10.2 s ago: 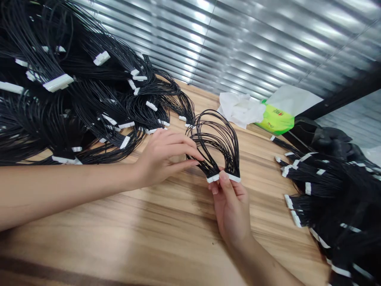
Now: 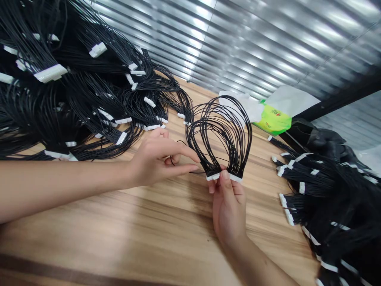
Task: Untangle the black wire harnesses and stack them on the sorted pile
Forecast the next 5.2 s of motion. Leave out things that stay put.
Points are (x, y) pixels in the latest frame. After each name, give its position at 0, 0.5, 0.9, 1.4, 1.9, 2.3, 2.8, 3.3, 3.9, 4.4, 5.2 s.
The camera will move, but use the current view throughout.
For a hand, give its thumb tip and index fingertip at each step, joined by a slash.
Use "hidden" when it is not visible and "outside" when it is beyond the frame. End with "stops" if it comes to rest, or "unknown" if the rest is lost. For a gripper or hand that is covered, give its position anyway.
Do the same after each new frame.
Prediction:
black wire harness with white connectors: (220, 141) (218, 143) (213, 146) (213, 146) (212, 147) (211, 148) (211, 147) (212, 147) (216, 140) (211, 145) (206, 153)
left hand: (197, 167)/(196, 161) (191, 164)/(202, 165) (197, 165)/(201, 164) (197, 165)/(200, 165) (195, 165)/(198, 165) (194, 166)/(193, 165) (195, 166)/(193, 164) (197, 168)/(185, 169) (197, 169)/(193, 165) (192, 154)/(184, 153) (187, 135)/(188, 123)
right hand: (223, 171)/(217, 174) (224, 169)/(215, 168) (217, 171)/(209, 171) (216, 171)/(207, 171) (215, 171)/(207, 174) (214, 171)/(208, 178) (214, 172)/(208, 177) (215, 173)/(208, 175) (226, 169)/(222, 179) (220, 174)/(215, 191) (217, 186)/(213, 200)

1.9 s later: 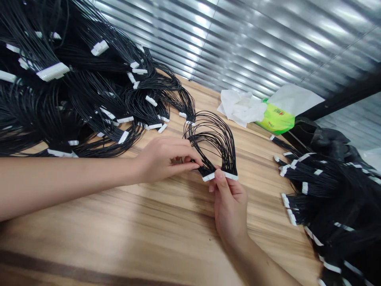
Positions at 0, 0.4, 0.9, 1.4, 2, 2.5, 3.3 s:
black wire harness with white connectors: (214, 146) (214, 147) (213, 146) (214, 146) (218, 139) (214, 144) (208, 152)
left hand: (197, 165)/(200, 164) (196, 165)/(195, 164) (197, 165)/(195, 163) (199, 168)/(187, 168) (199, 168)/(195, 165) (194, 153)/(186, 152) (189, 135)/(190, 122)
right hand: (218, 171)/(209, 173) (216, 171)/(210, 177) (216, 172)/(210, 176) (217, 172)/(210, 175) (229, 168)/(225, 179) (223, 174)/(217, 191) (220, 186)/(215, 200)

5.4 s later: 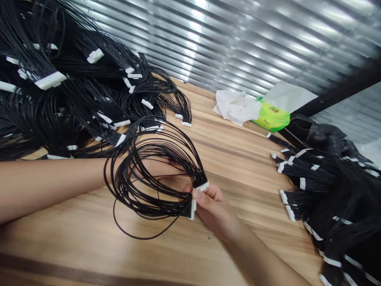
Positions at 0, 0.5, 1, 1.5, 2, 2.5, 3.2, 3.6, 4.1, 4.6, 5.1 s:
black wire harness with white connectors: (161, 175) (171, 164) (185, 159) (212, 142) (210, 145) (209, 145) (212, 144) (212, 143) (207, 148) (209, 158) (205, 151)
right hand: (194, 190)/(182, 193) (197, 184)/(189, 183) (207, 177)/(200, 177) (216, 169)/(209, 170) (214, 169)/(207, 172) (212, 170)/(205, 169) (224, 165)/(221, 175) (219, 170)/(216, 186) (214, 178)/(210, 194) (213, 194)/(210, 216) (212, 182)/(209, 201)

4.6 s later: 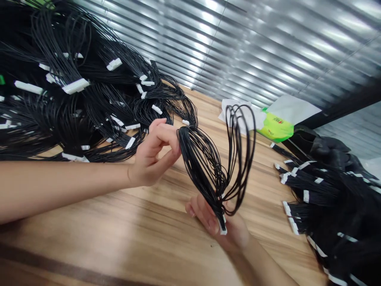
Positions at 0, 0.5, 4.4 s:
black wire harness with white connectors: (217, 165) (214, 158) (207, 153)
right hand: (221, 201)/(217, 223) (220, 189)/(216, 208) (215, 180)/(209, 180)

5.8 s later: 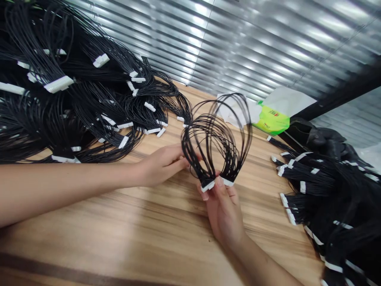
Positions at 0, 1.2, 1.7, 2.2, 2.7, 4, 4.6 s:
black wire harness with white connectors: (215, 145) (179, 162) (212, 146) (209, 150) (209, 152) (203, 154) (196, 158)
left hand: (193, 160)/(200, 161) (201, 176)/(193, 185) (191, 153)/(197, 146) (185, 160)/(193, 150) (195, 165)/(197, 164) (189, 155)/(192, 157) (184, 141)/(175, 132)
right hand: (217, 178)/(211, 179) (198, 189)/(189, 189) (216, 176)/(209, 172) (213, 174)/(206, 172) (212, 174)/(204, 172) (213, 185)/(208, 199) (207, 187)/(203, 202)

